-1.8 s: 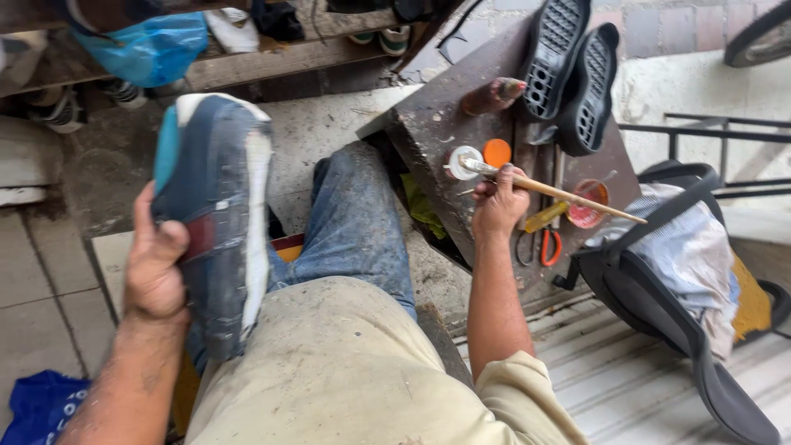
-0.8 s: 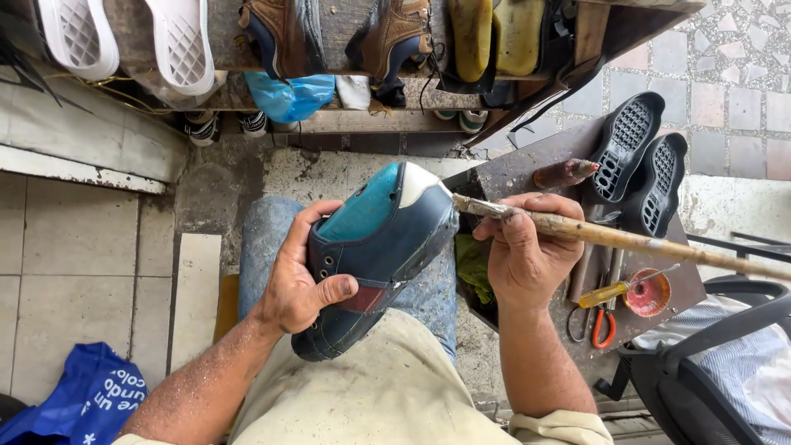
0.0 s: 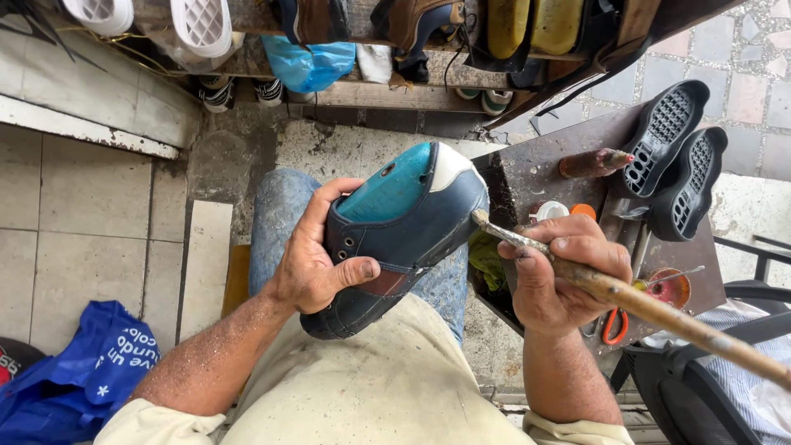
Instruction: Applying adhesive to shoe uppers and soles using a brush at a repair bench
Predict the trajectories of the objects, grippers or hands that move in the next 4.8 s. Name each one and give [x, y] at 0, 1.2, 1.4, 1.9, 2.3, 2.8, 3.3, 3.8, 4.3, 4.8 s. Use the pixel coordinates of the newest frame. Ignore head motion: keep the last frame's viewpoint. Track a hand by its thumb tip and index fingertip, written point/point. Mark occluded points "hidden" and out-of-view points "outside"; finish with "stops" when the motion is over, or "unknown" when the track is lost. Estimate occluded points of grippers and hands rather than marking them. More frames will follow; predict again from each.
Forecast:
navy shoe upper on a turquoise last: [395, 241] [391, 231] [391, 235] [390, 239] [388, 241] [389, 249] [391, 247] [385, 224] [381, 230] [379, 233]
long wooden-handled glue brush: [618, 293] [545, 316] [549, 312] [564, 299] [613, 264] [634, 246] [604, 277] [533, 321] [532, 301] [527, 299]
left hand: [383, 264]/[365, 183] [393, 227]/[371, 172] [393, 228]/[372, 175] [390, 231]/[370, 180] [377, 253]/[367, 183] [361, 270]/[360, 194] [370, 267]/[365, 194] [388, 226]/[367, 174] [387, 217]/[365, 180] [388, 219]/[364, 183]
right hand: [526, 251]/[562, 253] [465, 266]/[484, 272] [464, 261]/[480, 266] [472, 245]/[487, 255] [511, 226]/[534, 228] [534, 239]/[554, 233] [511, 253]/[537, 253] [443, 277]/[456, 283] [433, 277]/[449, 277] [436, 268]/[449, 276]

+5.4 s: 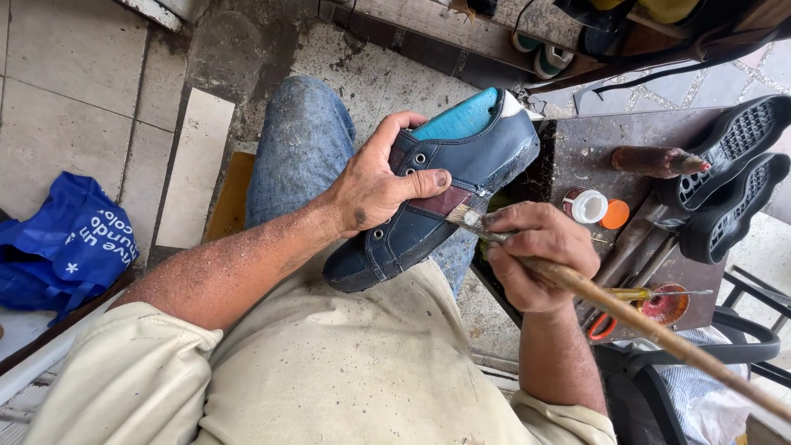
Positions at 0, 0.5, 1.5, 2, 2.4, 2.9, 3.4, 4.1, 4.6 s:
navy shoe upper on a turquoise last: [439, 185] [437, 191] [406, 171] [391, 174] [409, 164] [451, 165] [453, 174] [443, 164] [443, 167]
long wooden-handled glue brush: [606, 302] [634, 279] [737, 301] [718, 283] [670, 284] [629, 271] [644, 247] [558, 336] [569, 295]
left hand: [459, 173]/[434, 123] [454, 179]/[432, 122] [386, 146]/[395, 118] [374, 152]/[378, 115] [407, 152]/[386, 112] [456, 165]/[423, 98] [462, 184]/[429, 95] [450, 164]/[409, 101] [451, 171]/[411, 104]
right hand: [494, 246]/[516, 253] [539, 198]/[554, 218] [623, 226]/[637, 222] [626, 222]/[640, 225] [650, 229]/[642, 247] [517, 242]/[546, 230] [541, 208]/[570, 213] [471, 273]/[497, 283] [481, 263]/[513, 268]

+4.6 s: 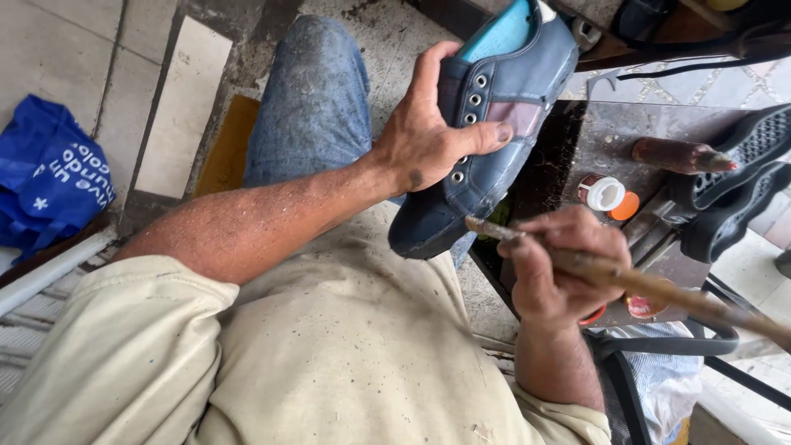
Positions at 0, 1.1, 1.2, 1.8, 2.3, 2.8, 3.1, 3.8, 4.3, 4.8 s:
navy shoe upper on a turquoise last: [489, 130] [490, 160] [493, 161] [490, 167] [483, 160] [466, 129] [457, 128] [462, 138] [468, 162] [484, 163]
long wooden-handled glue brush: [624, 279] [693, 288] [692, 287] [722, 256] [670, 260] [532, 325] [515, 327] [629, 266] [603, 322] [756, 253]
left hand: [501, 135]/[462, 53] [503, 171]/[492, 73] [505, 172]/[495, 74] [503, 181]/[498, 83] [491, 167]/[476, 75] [478, 134]/[439, 66] [472, 128]/[427, 62] [466, 142]/[441, 65] [457, 147]/[465, 95] [461, 170]/[489, 84]
right hand: [526, 238]/[564, 246] [564, 213]/[587, 228] [567, 220]/[592, 231] [614, 179]/[634, 199] [559, 210]/[587, 218] [468, 272]/[463, 280] [459, 273]/[457, 278] [520, 205]/[534, 215] [526, 210]/[542, 237] [638, 186]/[665, 200]

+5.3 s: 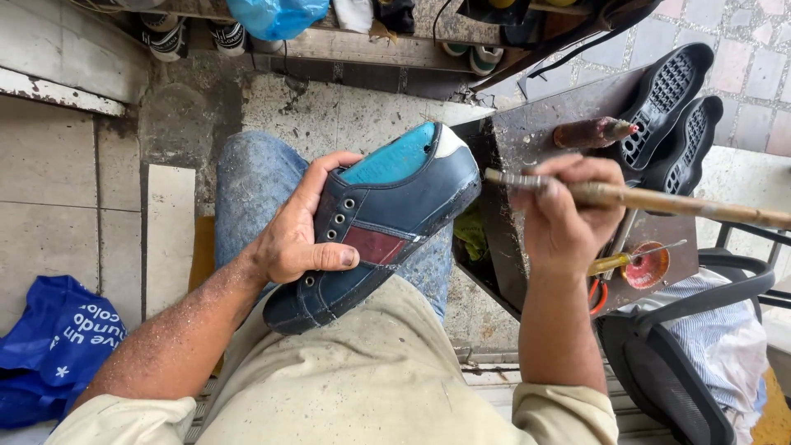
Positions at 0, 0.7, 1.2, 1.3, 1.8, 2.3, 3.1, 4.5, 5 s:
navy shoe upper on a turquoise last: [378, 227] [391, 213] [388, 220] [391, 216] [404, 198] [419, 202] [354, 194] [358, 201] [369, 213]
long wooden-handled glue brush: [637, 198] [607, 253] [654, 233] [636, 228] [645, 230] [650, 260] [560, 218] [552, 219] [576, 206]
left hand: [367, 257]/[366, 152] [401, 194]/[397, 155] [381, 183]/[399, 178] [370, 187]/[395, 175] [401, 243]/[414, 158] [422, 218]/[427, 165] [357, 210]/[387, 183] [373, 219]/[392, 202] [375, 244]/[398, 231]
right hand: [541, 194]/[567, 188] [501, 247]/[517, 250] [560, 195]/[571, 186] [555, 193]/[565, 185] [581, 199]/[593, 197] [644, 252]/[608, 234] [466, 219]/[495, 205] [467, 223]/[500, 209] [484, 216]/[509, 199]

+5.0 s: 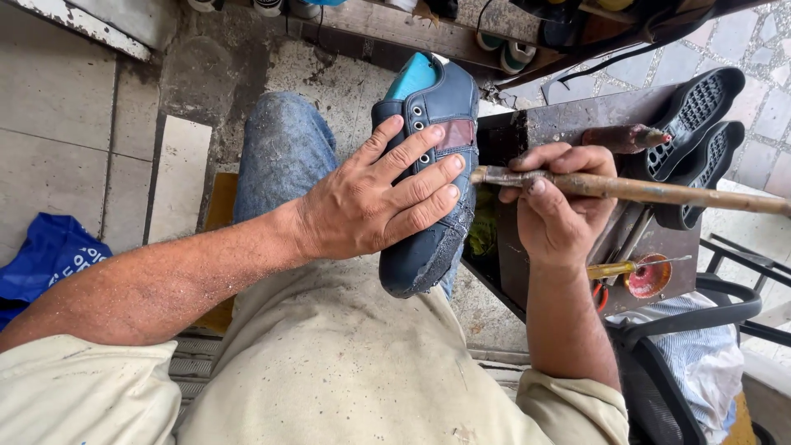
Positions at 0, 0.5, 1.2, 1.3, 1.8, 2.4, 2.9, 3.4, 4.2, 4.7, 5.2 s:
navy shoe upper on a turquoise last: [428, 173] [415, 172] [404, 185] [405, 185] [405, 177] [411, 171] [416, 177] [425, 185] [408, 177] [395, 169] [401, 172]
long wooden-handled glue brush: [630, 189] [595, 248] [577, 302] [585, 284] [584, 301] [604, 262] [595, 216] [620, 141] [560, 320] [714, 256] [689, 245]
left hand: [428, 204]/[454, 194] [423, 189]/[445, 178] [375, 204]/[414, 153] [374, 204]/[414, 152] [385, 191]/[422, 147] [408, 186]/[433, 167] [408, 207]/[421, 155] [413, 210]/[435, 171] [381, 193]/[430, 137] [392, 209]/[399, 127] [398, 209]/[404, 138]
right hand: [536, 191]/[561, 178] [498, 246]/[521, 240] [473, 272]/[495, 279] [483, 254]/[509, 261] [480, 268]/[513, 269] [488, 231]/[511, 239] [496, 200]/[511, 201] [509, 143]/[521, 138] [436, 284]/[458, 282] [602, 203]/[611, 199] [604, 200]/[614, 199]

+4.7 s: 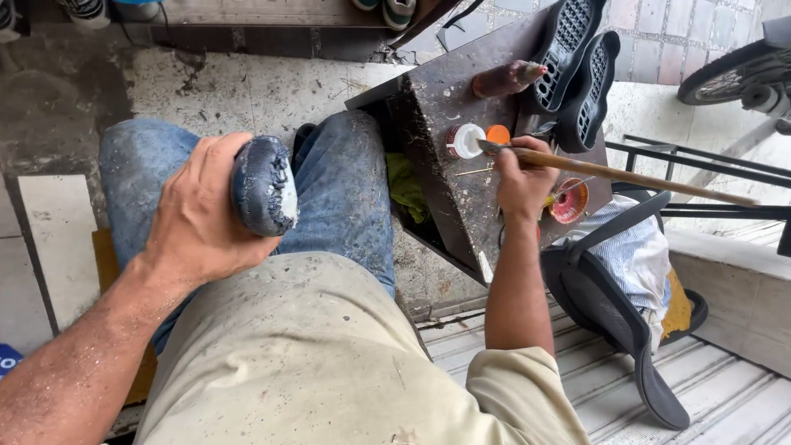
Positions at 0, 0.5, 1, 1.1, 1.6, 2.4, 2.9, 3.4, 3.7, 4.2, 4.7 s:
navy shoe upper on a turquoise last: [262, 185] [274, 185] [317, 183] [325, 180] [314, 193] [301, 201] [295, 207] [304, 208] [305, 195] [297, 197] [299, 200]
long wooden-handled glue brush: [612, 174] [591, 168] [575, 187] [558, 182] [518, 149] [454, 318] [493, 287] [546, 186] [533, 164] [511, 181] [505, 226]
left hand: [278, 228]/[247, 137] [286, 224]/[263, 146] [300, 228]/[298, 138] [306, 227]/[306, 139] [298, 229]/[301, 142] [277, 237]/[281, 167] [280, 241]/[279, 165] [277, 237]/[294, 159] [292, 212]/[318, 152] [302, 207]/[330, 170] [289, 216]/[320, 165]
right hand: [504, 149]/[511, 143] [507, 144]/[516, 141] [555, 159]/[539, 160] [541, 180]/[515, 167] [417, 176]/[438, 150] [367, 269]/[386, 282] [390, 229]/[400, 255] [442, 179]/[472, 176] [425, 184]/[451, 169] [408, 207]/[436, 192] [400, 245]/[418, 239]

